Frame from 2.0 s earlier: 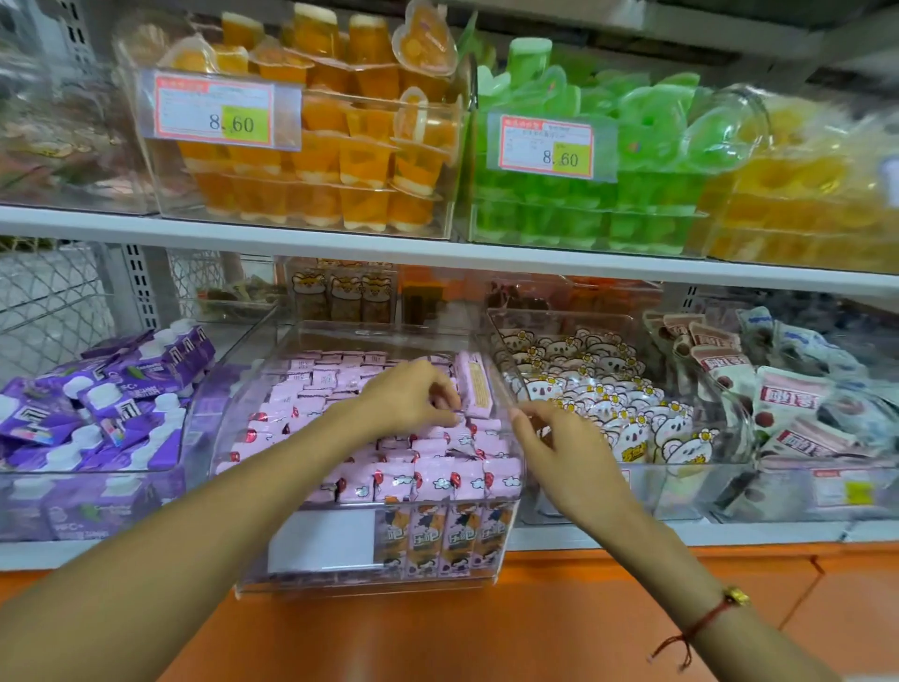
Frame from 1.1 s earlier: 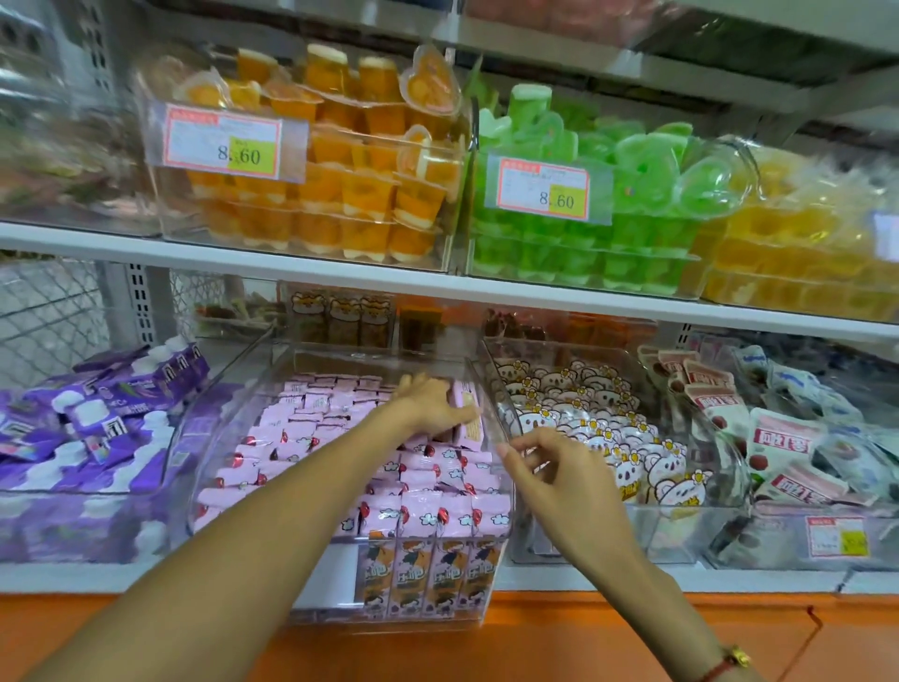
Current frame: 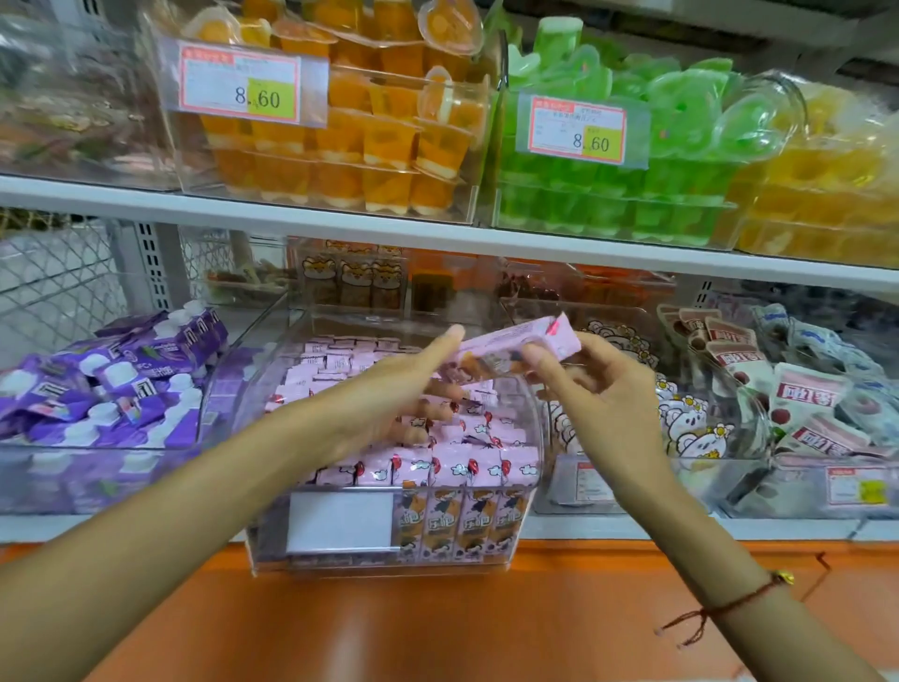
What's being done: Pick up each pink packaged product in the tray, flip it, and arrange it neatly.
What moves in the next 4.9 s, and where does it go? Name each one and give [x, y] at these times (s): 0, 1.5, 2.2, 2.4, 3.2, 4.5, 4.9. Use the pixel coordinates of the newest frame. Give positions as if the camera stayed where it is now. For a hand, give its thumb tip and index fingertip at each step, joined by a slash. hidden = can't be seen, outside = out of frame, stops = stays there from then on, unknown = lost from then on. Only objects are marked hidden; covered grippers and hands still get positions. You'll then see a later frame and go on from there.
pink wrapped snack bar: hidden hidden hidden hidden [298, 382] [277, 359] [292, 335]
left hand: [468, 335]/[476, 369] [458, 411]/[462, 392] [478, 392]/[478, 407] [365, 371]/[385, 341] [259, 396]/[259, 376] [266, 335]/[268, 347] [218, 313]/[244, 331]
right hand: [528, 350]/[527, 338] [497, 388]/[482, 353] [521, 410]/[526, 377] [457, 374]/[452, 351] [291, 381]/[305, 381] [287, 333]/[302, 297] [300, 357]/[293, 325]

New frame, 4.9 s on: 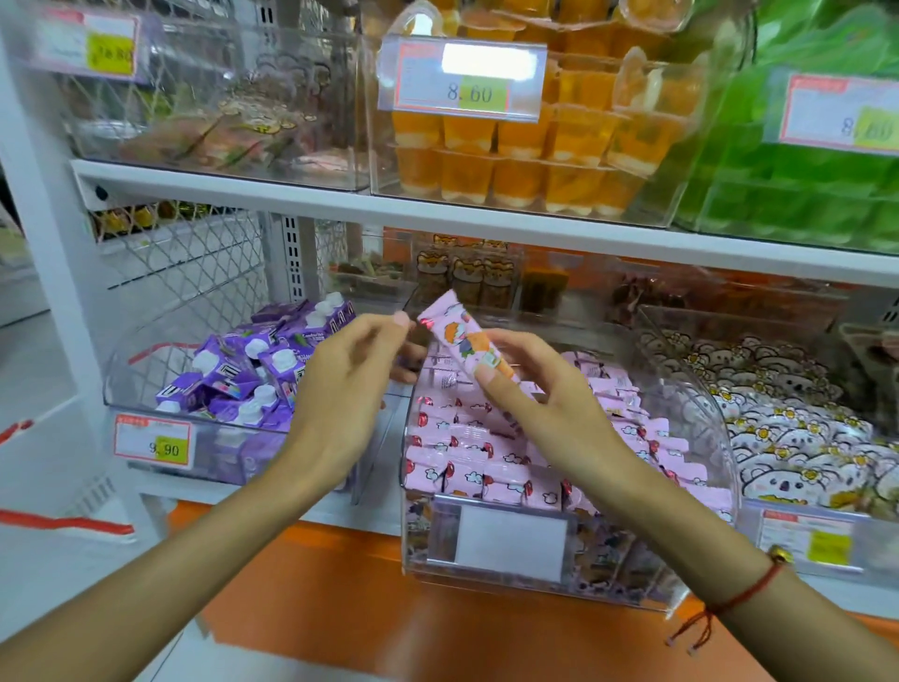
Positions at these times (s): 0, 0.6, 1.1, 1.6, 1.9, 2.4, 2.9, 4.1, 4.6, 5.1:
pink wrapped snack bar: [469, 342] [475, 333] [443, 393] hidden hidden hidden hidden hidden hidden hidden
pink wrapped snack bar: hidden hidden hidden [471, 381] [477, 359] [509, 356] [509, 356] [492, 335] hidden hidden
left hand: [400, 315]/[421, 334] [433, 391]/[432, 354] [432, 391]/[430, 355] [433, 393]/[429, 354] [433, 393]/[431, 355] [506, 413]/[500, 327] [496, 346]/[506, 357] [412, 375]/[420, 344] [414, 374]/[427, 355] [429, 366]/[451, 331]
right hand: [476, 366]/[469, 332] [468, 341]/[501, 303] [449, 377]/[444, 388] [463, 383]/[470, 387] [482, 332]/[477, 342] [568, 307]/[541, 320] [538, 332]/[517, 342] [479, 344]/[506, 278] [470, 373]/[454, 365] [514, 399]/[497, 361]

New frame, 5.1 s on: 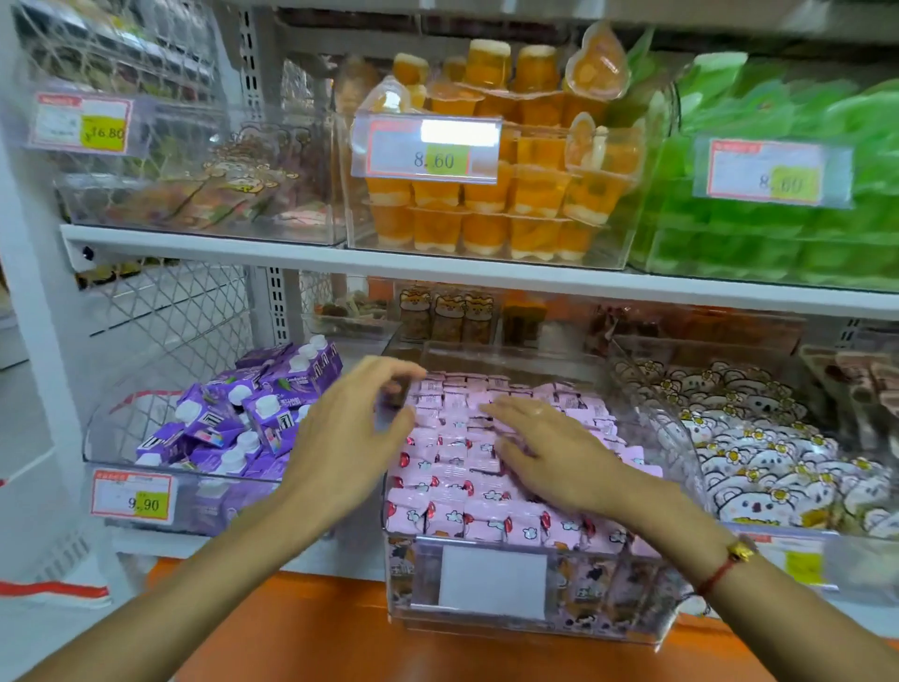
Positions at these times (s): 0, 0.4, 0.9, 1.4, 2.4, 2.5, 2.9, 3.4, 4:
pink wrapped snack bar: hidden hidden hidden hidden [494, 387] [505, 392] [518, 403] [559, 371] [481, 397]
left hand: [409, 407]/[429, 372] [489, 429]/[491, 417] [485, 406]/[484, 411] [491, 423]/[490, 419] [434, 346]/[449, 358] [443, 351]/[462, 365] [494, 381]/[471, 345] [470, 396]/[490, 358] [409, 444]/[413, 404]
right hand: [494, 434]/[477, 397] [506, 460]/[495, 429] [503, 451]/[502, 447] [503, 463]/[495, 426] [482, 435]/[490, 360] [500, 416]/[500, 370] [539, 380]/[510, 411] [566, 363]/[569, 363] [473, 417]/[472, 395]

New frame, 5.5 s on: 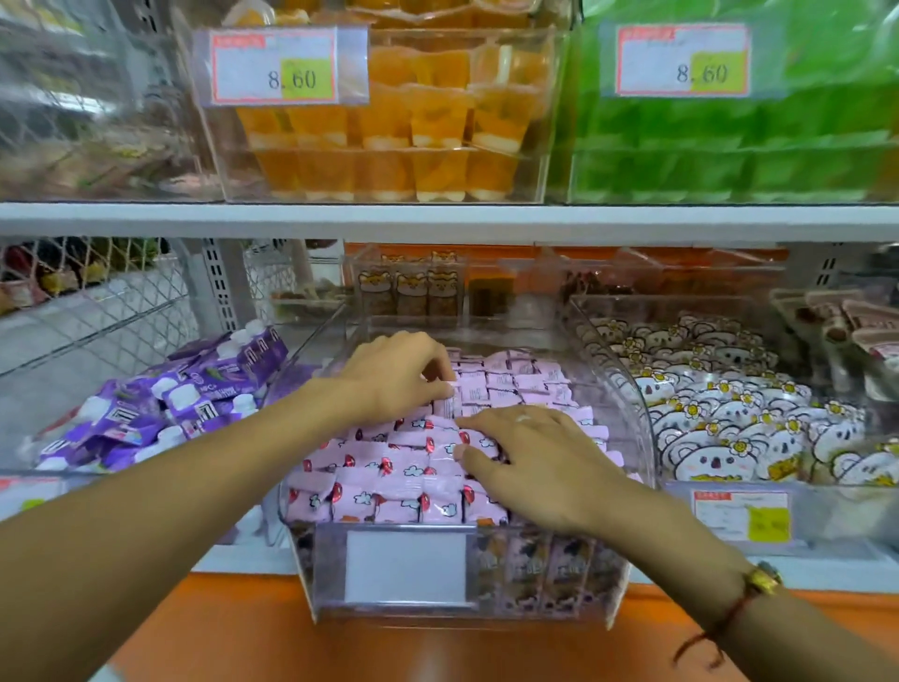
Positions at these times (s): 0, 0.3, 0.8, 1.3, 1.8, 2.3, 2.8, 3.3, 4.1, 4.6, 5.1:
pink wrapped snack bar: [445, 398] [440, 362] [444, 367] [482, 366] [536, 333] [461, 366] hidden hidden hidden hidden hidden
pink wrapped snack bar: hidden hidden hidden hidden hidden hidden hidden hidden [447, 335] [446, 368] [474, 357]
left hand: [459, 383]/[455, 381] [437, 311]/[437, 311] [388, 323]/[401, 334] [431, 339]/[428, 332] [411, 383]/[432, 364] [409, 387]/[431, 361] [428, 406]/[452, 393] [484, 399]/[486, 392] [410, 291]/[418, 295] [390, 342]/[417, 339] [432, 330]/[435, 328]
right hand: [454, 436]/[448, 405] [455, 436]/[449, 405] [432, 404]/[441, 328] [524, 320]/[479, 351] [548, 320]/[546, 318] [460, 358]/[462, 335] [493, 410]/[477, 390] [486, 425]/[478, 394] [485, 428]/[477, 409] [447, 389]/[450, 344] [534, 325]/[483, 351]

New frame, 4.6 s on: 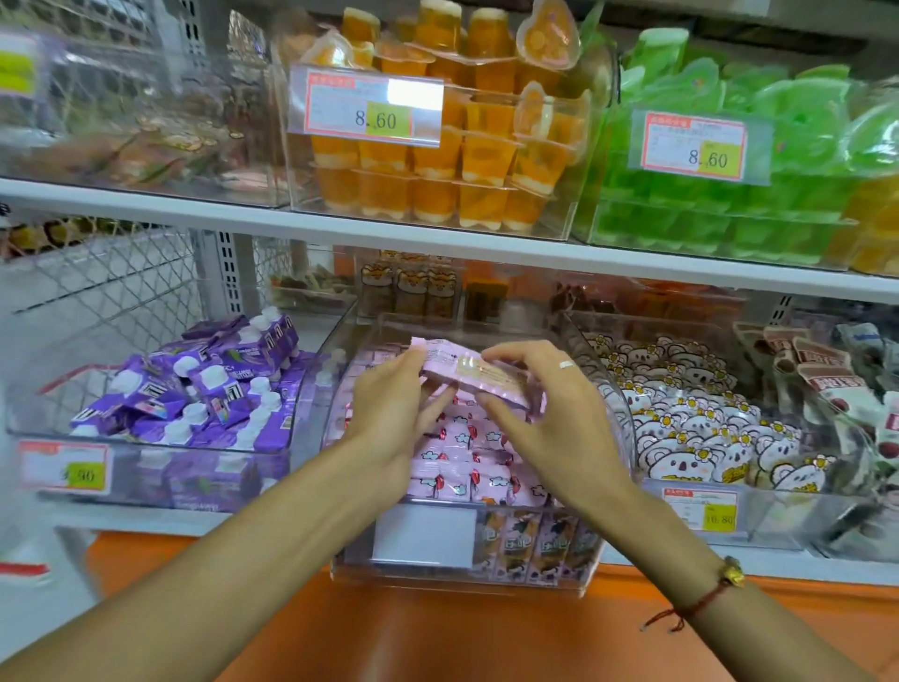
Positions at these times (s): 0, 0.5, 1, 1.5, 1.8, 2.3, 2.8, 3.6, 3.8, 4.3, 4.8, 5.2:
pink wrapped snack bar: [475, 374] [497, 366] [538, 358] [478, 388] hidden hidden hidden hidden hidden hidden hidden hidden
pink wrapped snack bar: hidden hidden hidden hidden hidden hidden hidden [459, 335] [492, 361] [523, 356] [546, 345] [521, 373]
left hand: [425, 347]/[449, 346] [464, 340]/[463, 337] [461, 397]/[469, 401] [441, 389]/[462, 376] [455, 410]/[456, 421] [479, 377]/[489, 373] [503, 400]/[499, 404] [421, 293]/[423, 289] [438, 326]/[448, 324] [485, 326]/[479, 327] [496, 401]/[489, 414] [479, 400]/[471, 423]
right hand: [476, 392]/[481, 354] [551, 344]/[504, 361] [552, 345]/[564, 323] [476, 383]/[473, 381] [482, 396]/[473, 382] [496, 429]/[488, 414] [503, 421]/[492, 406] [507, 405]/[508, 378] [489, 387]/[518, 332] [573, 335]/[529, 355] [569, 326]/[583, 317] [519, 366]/[518, 343]

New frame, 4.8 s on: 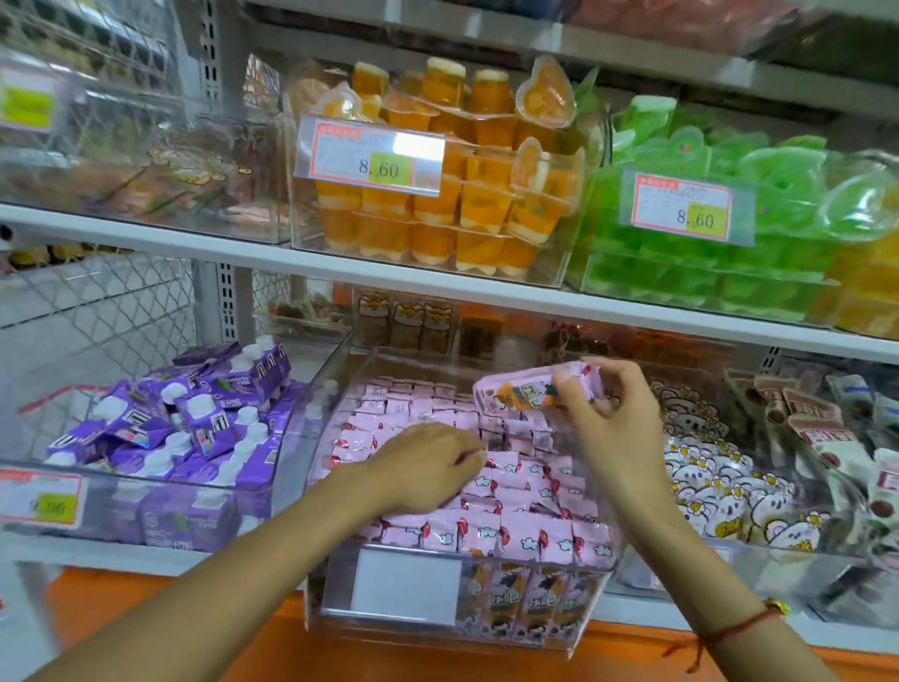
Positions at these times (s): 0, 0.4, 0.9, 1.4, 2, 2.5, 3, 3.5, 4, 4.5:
pink wrapped snack bar: [537, 389] [511, 416] hidden hidden hidden hidden hidden hidden hidden hidden
pink wrapped snack bar: hidden hidden hidden hidden [535, 412] [531, 389] [502, 400] [542, 380] [550, 408] hidden
left hand: [486, 443]/[479, 456] [468, 441]/[460, 464] [464, 434]/[485, 415] [504, 446]/[523, 437] [507, 465]/[527, 459] [524, 408]/[527, 371] [480, 347]/[499, 395] [503, 366]/[512, 382] [488, 452]/[492, 442] [490, 448]/[497, 437]
right hand: [560, 372]/[575, 362] [510, 408]/[510, 385] [507, 439]/[480, 438] [512, 436]/[510, 427] [552, 371]/[545, 378] [586, 375]/[565, 372] [503, 410]/[511, 370] [551, 380]/[567, 363] [547, 414]/[563, 383] [540, 430]/[518, 416]

